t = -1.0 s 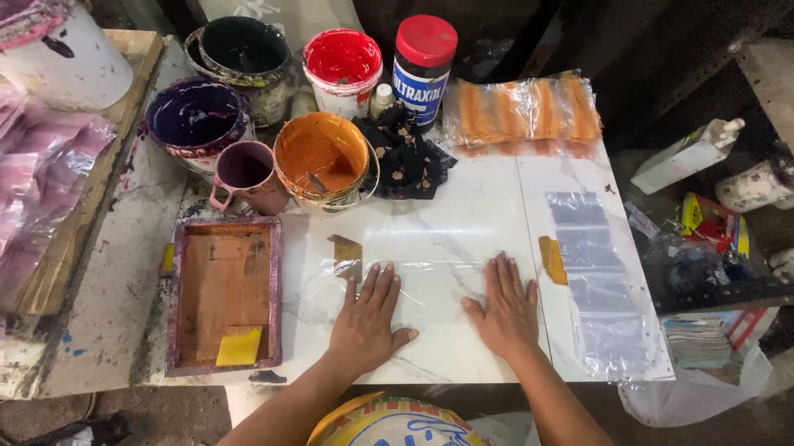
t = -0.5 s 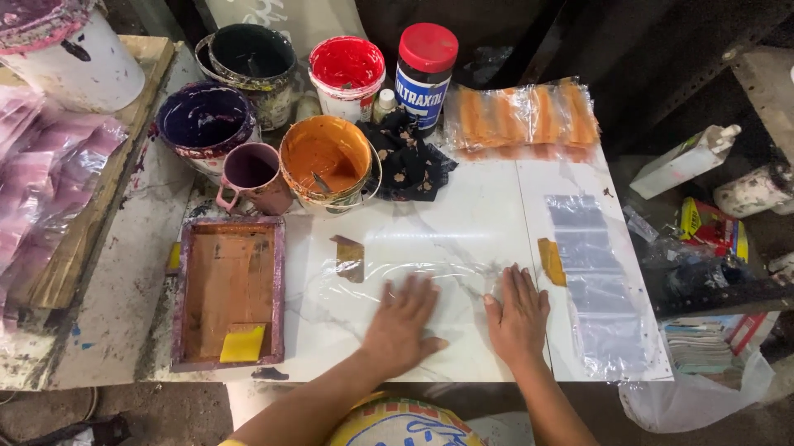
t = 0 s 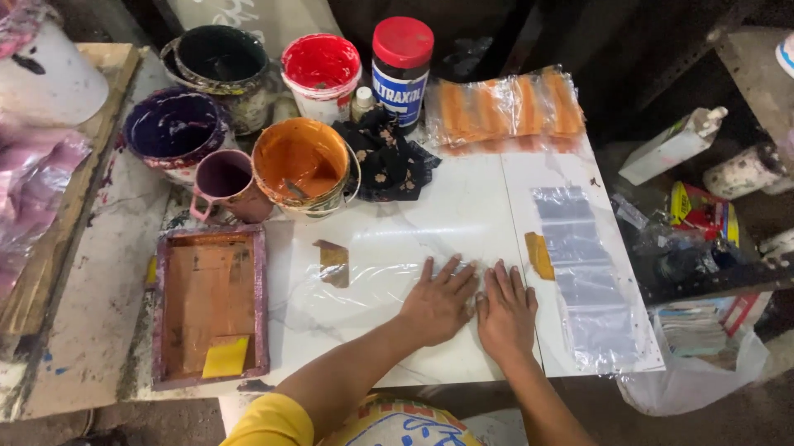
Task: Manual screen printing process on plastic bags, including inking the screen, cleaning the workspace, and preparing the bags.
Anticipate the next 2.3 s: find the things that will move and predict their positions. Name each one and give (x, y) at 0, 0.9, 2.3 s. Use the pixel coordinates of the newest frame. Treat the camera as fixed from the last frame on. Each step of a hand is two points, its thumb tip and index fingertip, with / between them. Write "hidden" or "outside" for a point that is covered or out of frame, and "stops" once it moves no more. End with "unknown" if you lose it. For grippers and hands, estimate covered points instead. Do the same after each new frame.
left hand: (470, 309)/(476, 280) (474, 296)/(482, 270) (375, 310)/(354, 275)

